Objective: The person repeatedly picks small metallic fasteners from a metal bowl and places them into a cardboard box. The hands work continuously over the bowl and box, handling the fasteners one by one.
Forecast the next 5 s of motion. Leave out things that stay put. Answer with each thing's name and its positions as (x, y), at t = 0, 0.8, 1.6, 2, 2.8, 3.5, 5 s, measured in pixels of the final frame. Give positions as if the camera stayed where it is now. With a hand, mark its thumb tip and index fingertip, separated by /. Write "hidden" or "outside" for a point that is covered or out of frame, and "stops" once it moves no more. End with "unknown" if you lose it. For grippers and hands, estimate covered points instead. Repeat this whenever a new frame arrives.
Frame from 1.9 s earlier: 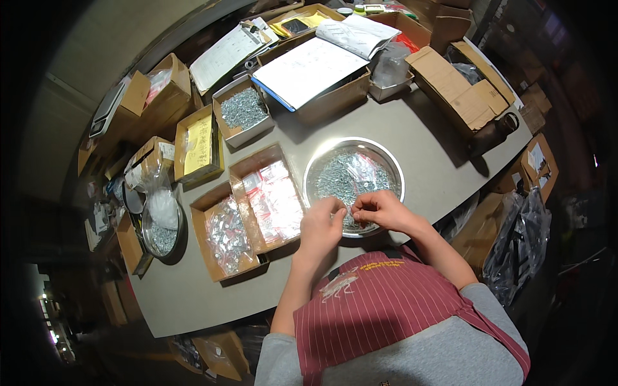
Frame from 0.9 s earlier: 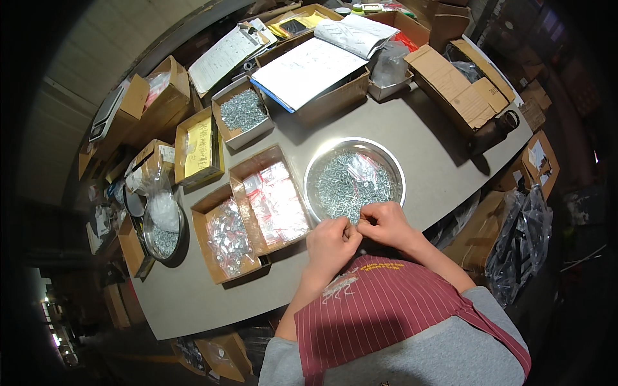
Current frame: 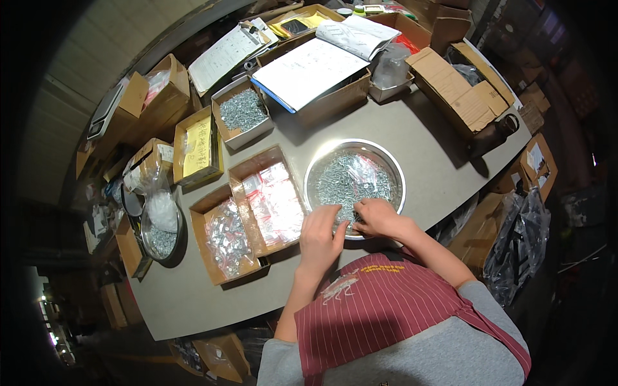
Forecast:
handful of small silver screws: (356, 214) (364, 210) (361, 215) (365, 210) (355, 200) (346, 205) hidden
right hand: (355, 225)/(361, 213) (366, 194)/(361, 209) (358, 221)/(359, 215) (360, 207)/(358, 208) (361, 189)/(348, 191) (357, 197)/(344, 194) (360, 217)/(350, 213)

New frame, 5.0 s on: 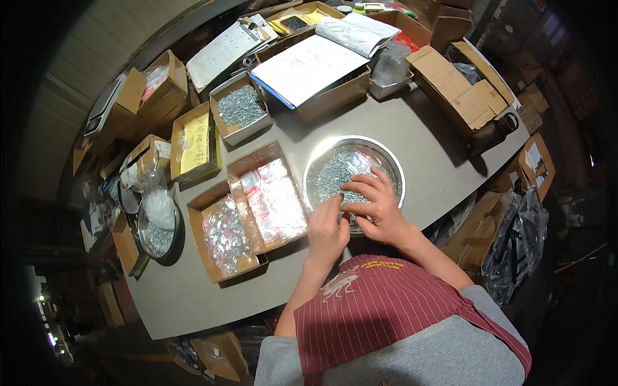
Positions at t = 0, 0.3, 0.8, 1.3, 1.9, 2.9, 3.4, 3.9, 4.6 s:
small clear zip bag: (342, 214) (342, 212) (347, 215) (349, 226) hidden hidden hidden hidden hidden
small clear zip bag: hidden hidden hidden hidden hidden (350, 209) (349, 217) (348, 219) (351, 231)
left hand: (344, 214)/(341, 196) (346, 214)/(340, 195) (348, 215)/(343, 205) (343, 218)/(344, 221) (267, 214)/(268, 215) (346, 207)/(341, 201) (344, 212)/(341, 210) (343, 211)/(338, 210) (353, 222)/(353, 225)
right hand: (361, 213)/(351, 209) (366, 209)/(354, 202) (352, 208)/(353, 204) (349, 218)/(350, 216) (366, 197)/(365, 198) (354, 209)/(351, 201) (356, 216)/(354, 214) (355, 219)/(360, 221) (358, 222)/(365, 232)

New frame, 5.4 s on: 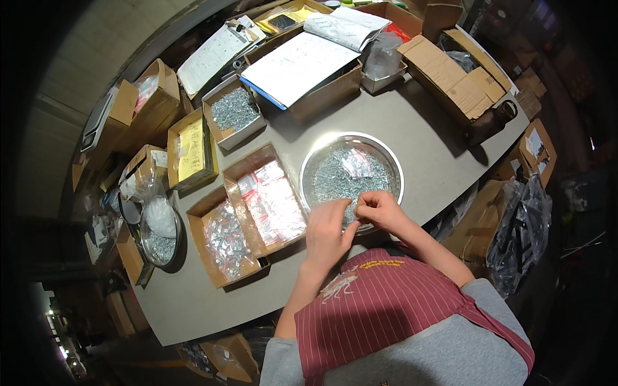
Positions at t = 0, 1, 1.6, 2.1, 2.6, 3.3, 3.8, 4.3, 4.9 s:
small clear zip bag: (351, 213) (330, 215) (331, 215) (336, 214) (347, 216) (340, 217) (346, 215) (338, 222) (295, 219)
left hand: (355, 221)/(348, 202) (338, 215)/(330, 205) (339, 214)/(331, 204) (346, 215)/(336, 204) (353, 217)/(344, 209) (343, 215)/(338, 199) (339, 209)/(338, 210) (329, 211)/(332, 212) (283, 208)/(285, 208)
right hand: (357, 211)/(361, 215) (357, 190)/(359, 198) (363, 186)/(354, 194) (364, 185)/(357, 190) (354, 190)/(344, 193) (345, 215)/(347, 206) (349, 210)/(351, 203) (343, 215)/(345, 216) (359, 188)/(358, 177)

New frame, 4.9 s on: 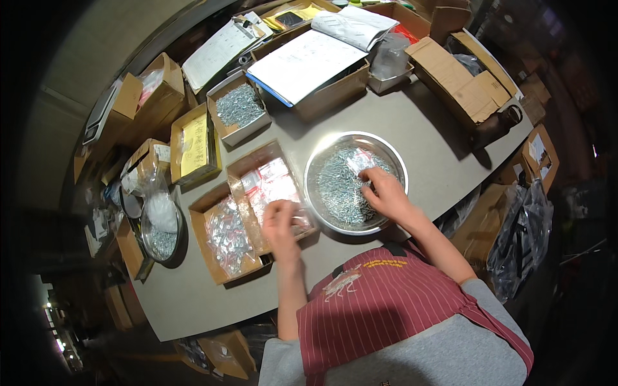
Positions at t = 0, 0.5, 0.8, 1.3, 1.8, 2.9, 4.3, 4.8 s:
small clear zip bag: (298, 217) (241, 247) hidden hidden hidden hidden hidden hidden
small clear zip bag: hidden (360, 166) (363, 166) (347, 208) (349, 220) (352, 224) (337, 217) (337, 216)
left hand: (287, 205)/(289, 206) (231, 246)/(230, 239) (259, 227)/(257, 220) (338, 211)/(338, 204) (343, 215)/(341, 210) (351, 224)/(348, 226) (345, 218)/(336, 209) (345, 217)/(336, 208)
right hand: (363, 188)/(362, 177) (370, 169)/(369, 165) (374, 169)/(372, 163) (354, 206)/(349, 202) (356, 220)/(355, 218) (356, 220)/(360, 224) (356, 207)/(368, 205) (365, 184)/(358, 196)

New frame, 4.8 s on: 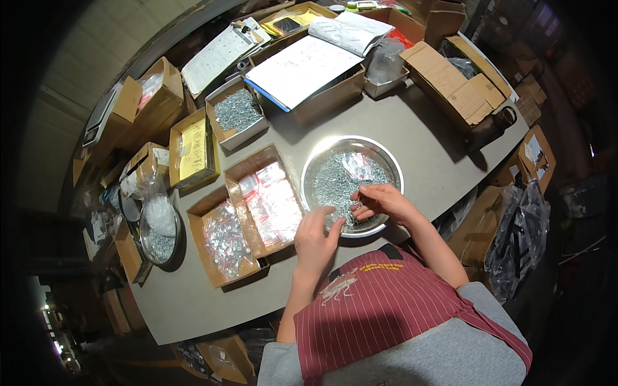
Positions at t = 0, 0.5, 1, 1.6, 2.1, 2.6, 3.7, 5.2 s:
handful of small silver screws: (360, 204) (361, 204) (359, 206) (349, 212) hidden hidden hidden hidden
left hand: (341, 220)/(332, 211) (342, 220)/(333, 211) (349, 222)/(339, 210) (349, 223)/(344, 209) (350, 222)/(345, 210) (348, 218)/(340, 207) (334, 214)/(335, 217) (253, 232)/(254, 226)
right hand: (361, 188)/(355, 199) (364, 198)/(357, 196) (362, 202)/(356, 199) (358, 216)/(349, 208) (355, 212)/(355, 207) (350, 217)/(354, 209) (353, 215)/(353, 219) (357, 165)/(361, 163)

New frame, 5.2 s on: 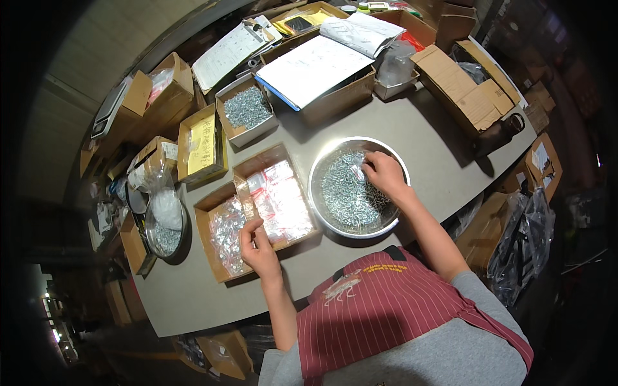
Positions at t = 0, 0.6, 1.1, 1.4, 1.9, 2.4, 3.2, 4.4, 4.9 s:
small clear zip bag: (360, 171) (349, 196) (322, 216) (326, 215) (320, 216) (324, 221) (346, 225) (352, 231) (352, 221)
handful of small silver screws: hidden hidden hidden (359, 217) (367, 204) (367, 203) hidden hidden hidden
left hand: (259, 229)/(260, 223) (337, 210)/(331, 199) (320, 210)/(315, 207) (324, 214)/(325, 207) (323, 215)/(325, 211) (326, 220)/(321, 224) (347, 229)/(343, 215) (350, 223)/(352, 231) (352, 225)/(347, 218)
right hand: (365, 166)/(369, 165) (365, 185)/(362, 187) (361, 216)/(359, 209) (364, 226)/(360, 217) (372, 200)/(360, 201) (369, 203)/(360, 200) (354, 228)/(356, 228) (359, 224)/(359, 228) (359, 217)/(364, 214)

